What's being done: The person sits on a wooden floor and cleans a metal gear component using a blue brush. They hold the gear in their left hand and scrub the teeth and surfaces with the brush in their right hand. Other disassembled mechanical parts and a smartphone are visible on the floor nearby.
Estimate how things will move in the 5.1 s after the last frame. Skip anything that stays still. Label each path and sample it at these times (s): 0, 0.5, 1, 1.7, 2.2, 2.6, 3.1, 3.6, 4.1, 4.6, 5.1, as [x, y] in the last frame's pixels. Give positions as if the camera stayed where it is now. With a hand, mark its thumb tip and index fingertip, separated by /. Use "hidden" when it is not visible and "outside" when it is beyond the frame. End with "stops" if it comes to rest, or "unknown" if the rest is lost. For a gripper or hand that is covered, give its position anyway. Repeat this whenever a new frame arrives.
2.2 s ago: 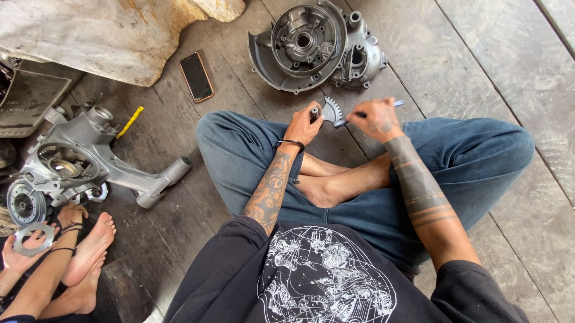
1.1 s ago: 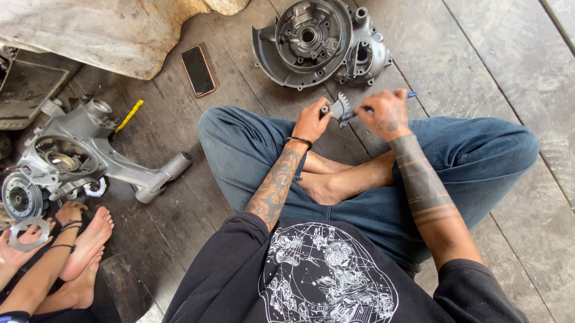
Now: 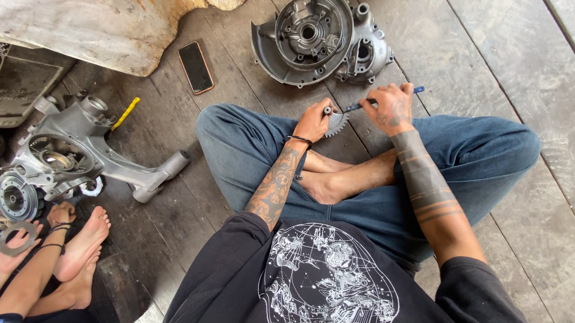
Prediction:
blue brush: [385, 99] [385, 98] [377, 101] [365, 112] [363, 111] [373, 106] [378, 102] [377, 102] [374, 105] [374, 104] [379, 100]
right hand: [359, 105]/[366, 105] [359, 105]/[365, 105] [354, 111]/[359, 111] [347, 117]/[354, 116] [346, 119]/[352, 117] [352, 113]/[359, 113] [356, 107]/[362, 108] [353, 110]/[361, 110] [353, 110]/[360, 109] [356, 103]/[364, 104] [359, 99]/[366, 101]

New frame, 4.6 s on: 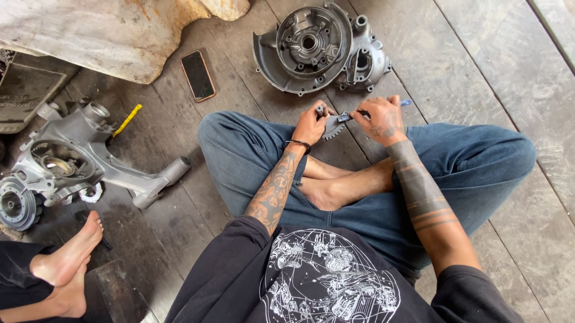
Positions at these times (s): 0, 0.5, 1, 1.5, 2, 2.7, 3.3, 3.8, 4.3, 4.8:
blue brush: [374, 110] [378, 107] [387, 107] [387, 112] [381, 116] [372, 119] [374, 111] stops
left hand: [328, 114]/[326, 114] [327, 115]/[326, 115] [325, 124]/[332, 123] [327, 124]/[329, 125] [327, 128]/[328, 126] [326, 129]/[328, 126] [333, 118]/[332, 113] [331, 111]/[327, 110] [334, 106]/[329, 114] [330, 103]/[328, 118]
right hand: [356, 109]/[364, 110] [358, 105]/[366, 107] [364, 105]/[370, 108] [362, 109]/[369, 110] [359, 116]/[366, 115] [353, 118]/[361, 117] [353, 114]/[360, 113] [353, 112]/[360, 111] [353, 113]/[360, 113] [348, 120]/[356, 118]

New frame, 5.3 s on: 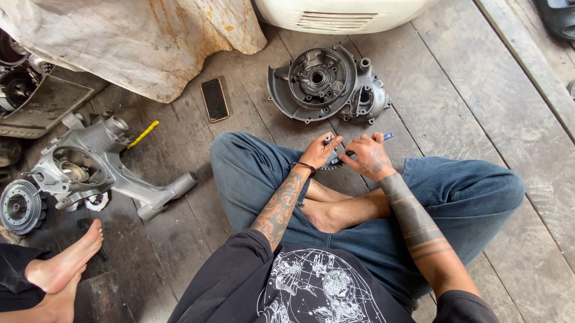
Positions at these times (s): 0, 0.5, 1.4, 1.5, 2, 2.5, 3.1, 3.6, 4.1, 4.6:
toothed metal sector gear with shaft: [332, 158] [337, 159] [335, 149] [336, 148] [339, 141] [336, 140] [333, 136] [335, 138] [337, 139] [343, 143]
blue brush: [363, 148] [377, 141] [376, 141] [369, 145] [376, 140] [374, 140] [378, 138] [378, 138] [370, 142] [379, 136]
right hand: [343, 156]/[351, 154] [350, 147]/[363, 145] [346, 149]/[360, 147] [345, 152]/[359, 148] [349, 150]/[361, 145] [345, 150]/[357, 145] [352, 143]/[360, 140] [355, 138]/[362, 138] [350, 143]/[356, 142] [353, 138]/[361, 138]

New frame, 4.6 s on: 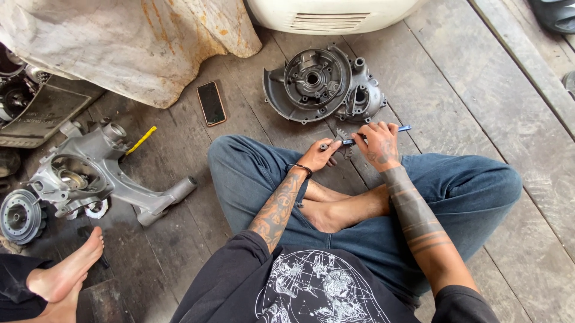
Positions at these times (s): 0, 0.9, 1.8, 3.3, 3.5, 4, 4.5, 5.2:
blue brush: [376, 135] [377, 133] [377, 134] [363, 141] [375, 135] [375, 135] [366, 139] [375, 135]
right hand: [351, 137]/[358, 137] [349, 139]/[357, 139] [353, 138]/[360, 138] [345, 144]/[351, 145] [350, 141]/[357, 141] [349, 139]/[355, 140] [343, 145]/[349, 145] [351, 142]/[356, 140]

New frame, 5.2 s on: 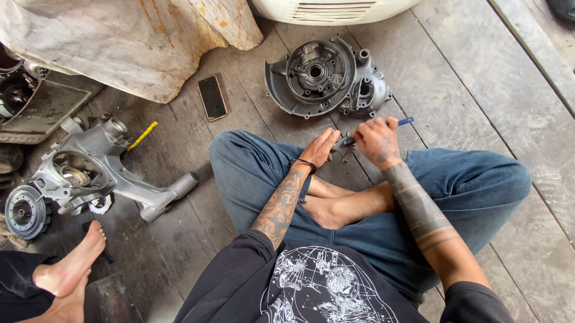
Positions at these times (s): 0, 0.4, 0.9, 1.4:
toothed metal sector gear with shaft: [342, 146] [338, 153] [343, 147] [334, 155]
blue brush: [378, 131] [363, 141] [380, 132] [358, 142]
right hand: [353, 138]/[359, 136] [346, 144]/[351, 143] [352, 135]/[358, 136] [341, 147]/[345, 148]

